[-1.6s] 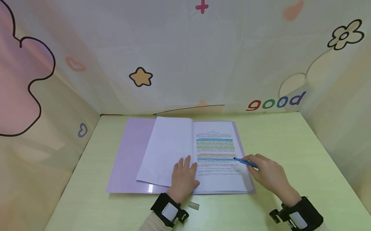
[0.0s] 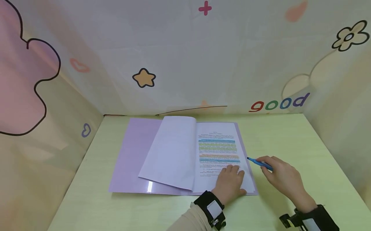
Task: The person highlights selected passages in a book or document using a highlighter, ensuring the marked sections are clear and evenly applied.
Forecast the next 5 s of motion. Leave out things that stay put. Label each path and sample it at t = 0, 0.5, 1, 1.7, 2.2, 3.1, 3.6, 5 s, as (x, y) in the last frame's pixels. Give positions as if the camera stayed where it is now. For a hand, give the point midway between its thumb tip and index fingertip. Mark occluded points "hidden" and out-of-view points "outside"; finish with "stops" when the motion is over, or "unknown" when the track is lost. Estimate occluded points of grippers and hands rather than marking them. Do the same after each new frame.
blue highlighter: (260, 163) (260, 163) (262, 164) (266, 163) (268, 163) (268, 162) (268, 162) (265, 162)
printed sheet with highlighted text and blank back: (221, 155) (221, 155) (221, 155) (221, 154) (221, 155) (216, 146) (202, 146) (174, 152)
left hand: (243, 178) (242, 179) (241, 179) (241, 178) (239, 170) (219, 156) (193, 159) (163, 166)
right hand: (257, 162) (257, 162) (258, 162) (262, 161) (263, 161) (265, 160) (264, 160) (261, 160)

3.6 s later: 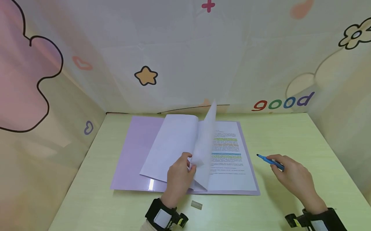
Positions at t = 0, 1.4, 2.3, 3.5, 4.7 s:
blue highlighter: (270, 162) (267, 162) (268, 163) (255, 164) (240, 160)
printed sheet with highlighted text and blank back: (204, 145) (175, 150) stops
left hand: (195, 158) (165, 164) (169, 165) (203, 168) (204, 177)
right hand: (266, 160) (263, 160) (264, 161) (252, 163) (238, 160)

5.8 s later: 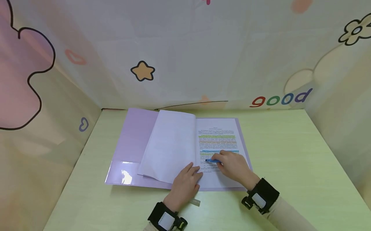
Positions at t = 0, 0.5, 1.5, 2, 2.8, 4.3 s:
blue highlighter: (215, 161) (213, 162) (211, 162) (211, 161) (213, 161) (223, 161)
right hand: (215, 159) (214, 159) (212, 158) (212, 158) (214, 158) (225, 159)

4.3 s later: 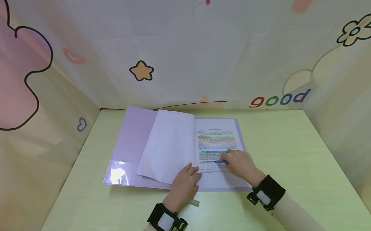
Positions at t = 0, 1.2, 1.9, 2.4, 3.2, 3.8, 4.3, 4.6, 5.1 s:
blue highlighter: (223, 162) (232, 161) (238, 162) (242, 162) (247, 162) (249, 162) (244, 160) (235, 160) (223, 161)
right hand: (224, 159) (233, 159) (238, 159) (241, 159) (246, 159) (248, 159) (243, 158) (234, 158) (224, 159)

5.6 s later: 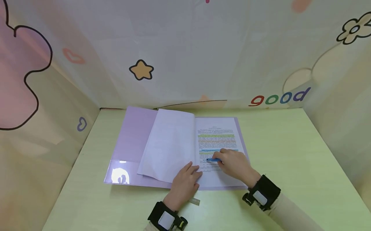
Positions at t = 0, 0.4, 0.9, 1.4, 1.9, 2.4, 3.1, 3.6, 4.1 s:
blue highlighter: (215, 160) (210, 160) (208, 161) (208, 162) (207, 162) (209, 161) (213, 161) (217, 161) (221, 161)
right hand: (217, 158) (212, 158) (210, 159) (209, 159) (209, 158) (211, 158) (215, 158) (218, 158) (223, 158)

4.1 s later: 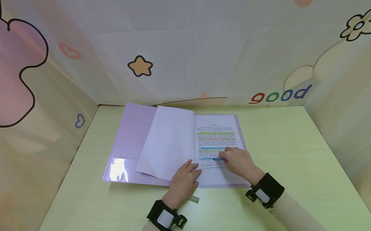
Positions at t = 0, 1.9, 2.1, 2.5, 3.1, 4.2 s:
blue highlighter: (221, 159) (235, 159) (236, 160) (238, 159) (241, 159) (249, 159)
right hand: (222, 156) (235, 157) (236, 157) (238, 157) (241, 157) (248, 157)

